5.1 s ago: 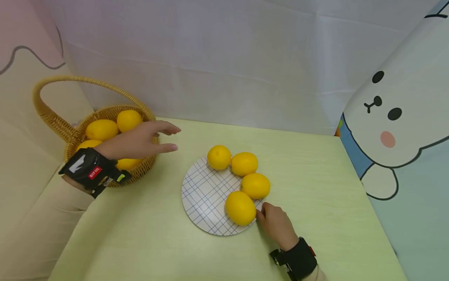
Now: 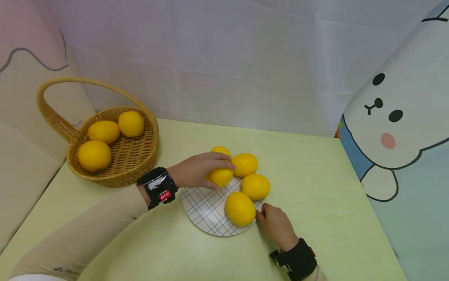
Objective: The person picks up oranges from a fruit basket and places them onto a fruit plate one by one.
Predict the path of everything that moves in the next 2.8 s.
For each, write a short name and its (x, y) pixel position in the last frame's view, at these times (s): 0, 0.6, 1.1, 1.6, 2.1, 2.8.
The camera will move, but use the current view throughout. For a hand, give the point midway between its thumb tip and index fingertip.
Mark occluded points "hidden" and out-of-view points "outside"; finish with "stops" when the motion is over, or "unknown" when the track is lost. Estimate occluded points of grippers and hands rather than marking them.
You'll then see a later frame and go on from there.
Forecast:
yellow citrus fruit: (220, 174) (228, 180) stops
left hand: (226, 180) (233, 186) (236, 185) (240, 180) (232, 169) (159, 138)

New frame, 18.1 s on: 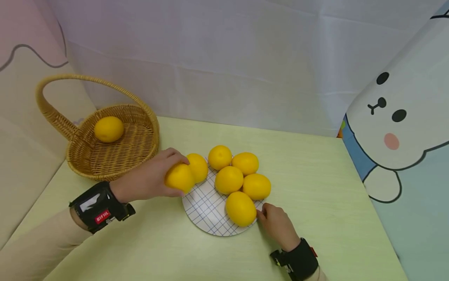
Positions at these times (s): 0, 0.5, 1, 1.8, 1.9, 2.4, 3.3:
yellow citrus fruit: (180, 179) (193, 188) (194, 192) (191, 192) stops
left hand: (186, 180) (197, 188) (198, 193) (193, 194) (193, 194) (191, 176) (144, 128)

